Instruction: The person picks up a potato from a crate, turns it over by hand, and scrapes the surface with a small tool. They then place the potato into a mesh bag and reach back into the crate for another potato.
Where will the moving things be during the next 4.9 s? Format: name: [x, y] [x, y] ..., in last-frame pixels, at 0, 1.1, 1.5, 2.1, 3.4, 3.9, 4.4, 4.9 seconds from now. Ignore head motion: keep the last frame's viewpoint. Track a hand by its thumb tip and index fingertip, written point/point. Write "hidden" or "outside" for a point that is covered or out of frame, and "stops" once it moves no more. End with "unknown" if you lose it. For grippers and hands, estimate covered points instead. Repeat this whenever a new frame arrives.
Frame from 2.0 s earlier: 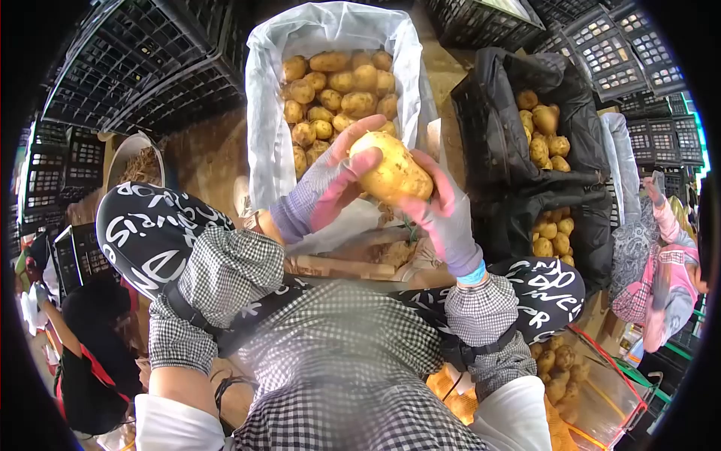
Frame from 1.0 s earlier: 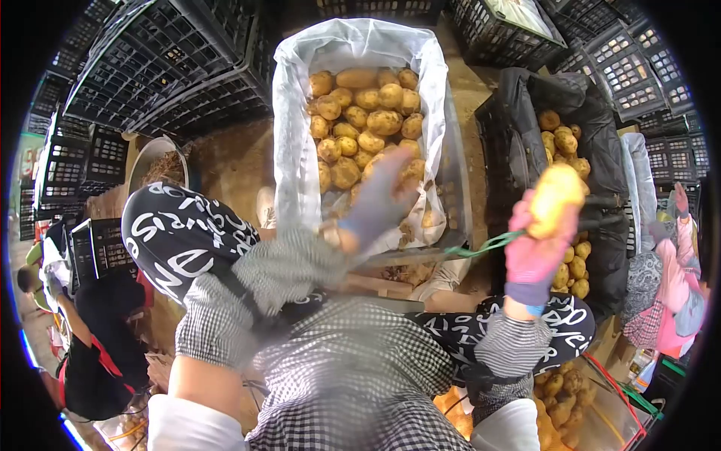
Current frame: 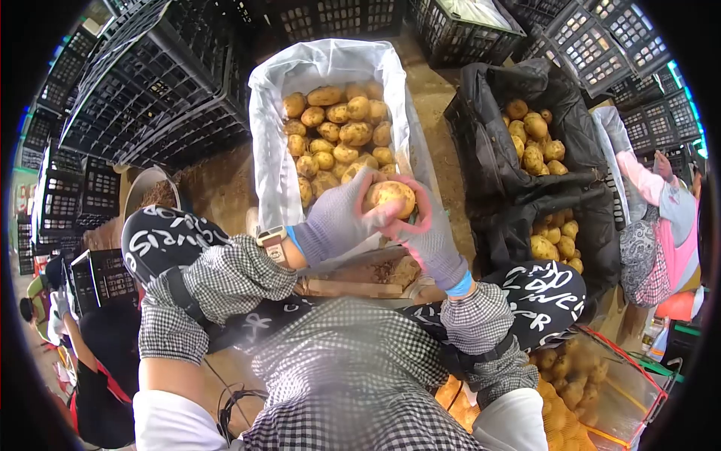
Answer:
small round yellow potato: [391, 200] [384, 182] [401, 173] [496, 160] hidden hidden hidden hidden
large potato with brown patches: [359, 169] [359, 169] [359, 169] [359, 169] [459, 166] [370, 177] [386, 180] [388, 184]
small scraper with green cord: hidden hidden [411, 207] [494, 190] [552, 233] [462, 225] [402, 220] hidden
left hand: [397, 199]/[381, 189] [366, 158]/[380, 184] [368, 189]/[369, 196] [335, 163]/[327, 154] [435, 201]/[460, 129] [361, 162]/[342, 132] [353, 143]/[368, 141] [380, 170]/[372, 147]
right hand: [378, 225]/[388, 180] [373, 200]/[381, 168] [400, 181]/[399, 162] [496, 169]/[499, 157] [534, 260]/[539, 214] [368, 212]/[374, 173] [428, 167]/[382, 173] [406, 193]/[387, 178]

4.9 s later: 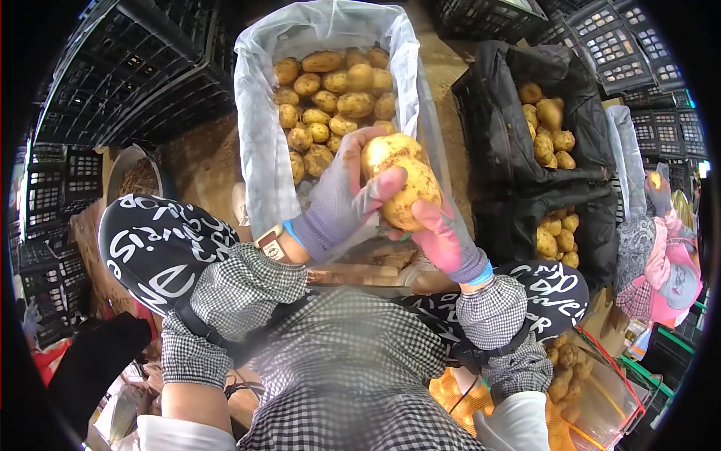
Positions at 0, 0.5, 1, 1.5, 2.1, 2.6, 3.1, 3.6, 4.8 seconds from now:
large potato with brown patches: [401, 180] [397, 192] [398, 194] [386, 195] [402, 166] [403, 174] [502, 149] hidden hidden
small scraper with green cord: hidden hidden hidden [403, 161] [447, 133] [451, 139] [487, 191] hidden [478, 136]
left hand: [397, 169]/[383, 133] [400, 201]/[397, 147] [392, 162]/[388, 162] [384, 156]/[381, 162] [402, 205]/[370, 114] [393, 177]/[394, 135] [358, 145]/[351, 131] [376, 191]/[375, 174] [406, 166]/[392, 137]
right hand: [425, 197]/[399, 171] [394, 226]/[410, 159] [402, 210]/[410, 168] [402, 195]/[396, 170] [415, 194]/[427, 138] [402, 213]/[430, 144] [531, 161]/[508, 140] unknown

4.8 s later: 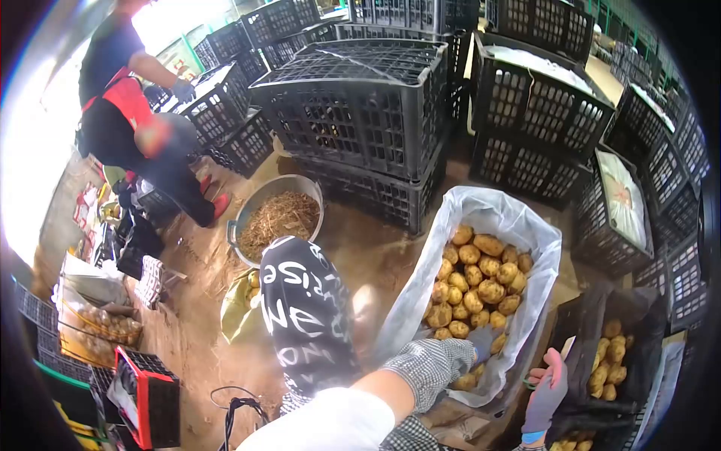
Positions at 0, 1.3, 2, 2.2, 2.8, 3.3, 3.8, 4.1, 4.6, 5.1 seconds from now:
small scraper with green cord: [560, 359] hidden [531, 360] [525, 361] [541, 356] [546, 365] [531, 369] [520, 371] [547, 368] [542, 359]
left hand: [497, 356]/[501, 329] [517, 356]/[519, 348] [516, 375]/[523, 360] [510, 384]/[522, 362] [501, 388]/[521, 355] [513, 357]/[521, 340] [510, 381]/[521, 343] [499, 386]/[517, 346] [495, 381]/[520, 343] [499, 391]/[529, 338]
right hand: [549, 366]/[552, 350] [510, 392]/[525, 348] [505, 379]/[520, 356] [517, 370]/[516, 364] [524, 372]/[525, 356] [540, 379]/[555, 354] [526, 377]/[538, 355] [514, 379]/[528, 356] [530, 377]/[536, 358] [528, 383]/[529, 348]

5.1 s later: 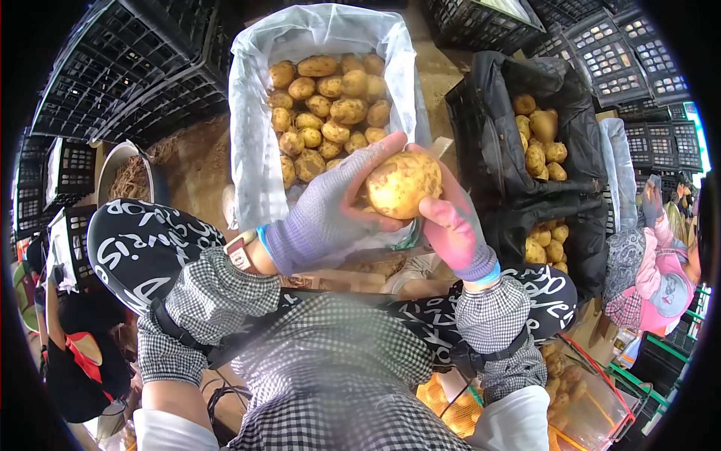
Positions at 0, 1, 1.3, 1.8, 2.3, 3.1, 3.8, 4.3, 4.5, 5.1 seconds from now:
oval speckled potato: [402, 185] [386, 178] [382, 187] [382, 193] [383, 187] [402, 187] hidden hidden hidden hidden
small scraper with green cord: [435, 156] [420, 174] [402, 181] [417, 176] [431, 172] [432, 148] [516, 155] [496, 153] [498, 156] [415, 220]
left hand: [397, 226]/[396, 135] [397, 208]/[384, 149] [392, 220]/[383, 151] [381, 227]/[382, 160] [379, 215]/[387, 151] [393, 215]/[394, 152] [351, 224]/[336, 220] [345, 224]/[331, 218] [358, 224]/[343, 201] [372, 169]/[372, 174]
right hand: [431, 199]/[409, 149] [412, 204]/[410, 164] [409, 205]/[397, 166] [394, 217]/[378, 184] [430, 186]/[420, 159] [402, 223]/[411, 158] [527, 164]/[514, 139] [497, 164]/[484, 141] [492, 168]/[481, 147] [424, 189]/[393, 171]

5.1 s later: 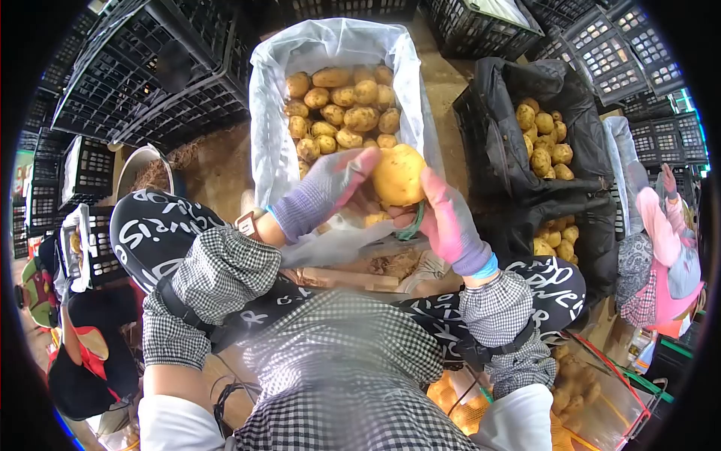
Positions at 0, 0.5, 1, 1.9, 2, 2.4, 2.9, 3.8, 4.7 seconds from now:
smooth round yellow potato: [400, 176] [389, 175] [379, 191] [402, 172] [399, 175] [396, 183] [389, 172] [386, 178] [398, 177]
small scraper with green cord: [421, 205] [433, 139] [413, 147] [443, 140] [441, 140] [424, 150] [438, 142] [400, 169] [445, 143]
left hand: [381, 158]/[382, 167] [392, 215]/[392, 138] [371, 187]/[383, 162] [400, 192]/[399, 141] [402, 196]/[403, 149] [377, 157]/[393, 151] [375, 158]/[386, 151] [375, 161]/[384, 155] [397, 213]/[388, 133]
right hand: [427, 174]/[400, 163] [398, 208]/[415, 147] [397, 219]/[399, 149] [415, 200]/[423, 151] [409, 204]/[424, 153] [396, 209]/[408, 166] [437, 175]/[436, 137] [413, 199]/[403, 154] [408, 209]/[417, 148]

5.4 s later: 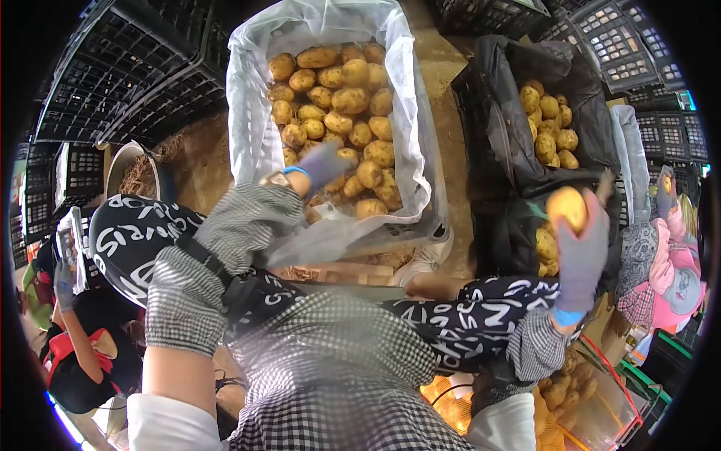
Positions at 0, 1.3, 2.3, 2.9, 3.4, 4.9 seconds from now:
small muddy potato: hidden [365, 193] [370, 181] [365, 173] [361, 185] [376, 187]
small scraper with green cord: [603, 194] hidden [382, 134] [374, 144] [367, 153] [381, 148]
left hand: [356, 159]/[345, 140] [374, 223]/[370, 169] [380, 216]/[368, 144] [376, 195]/[368, 136] [343, 146]/[348, 140] [382, 218]/[385, 159]
right hand: [557, 215]/[582, 185] [367, 184]/[370, 174] [356, 202]/[378, 149] [383, 172]/[373, 153] [377, 181]/[360, 161] [394, 157]/[385, 151]

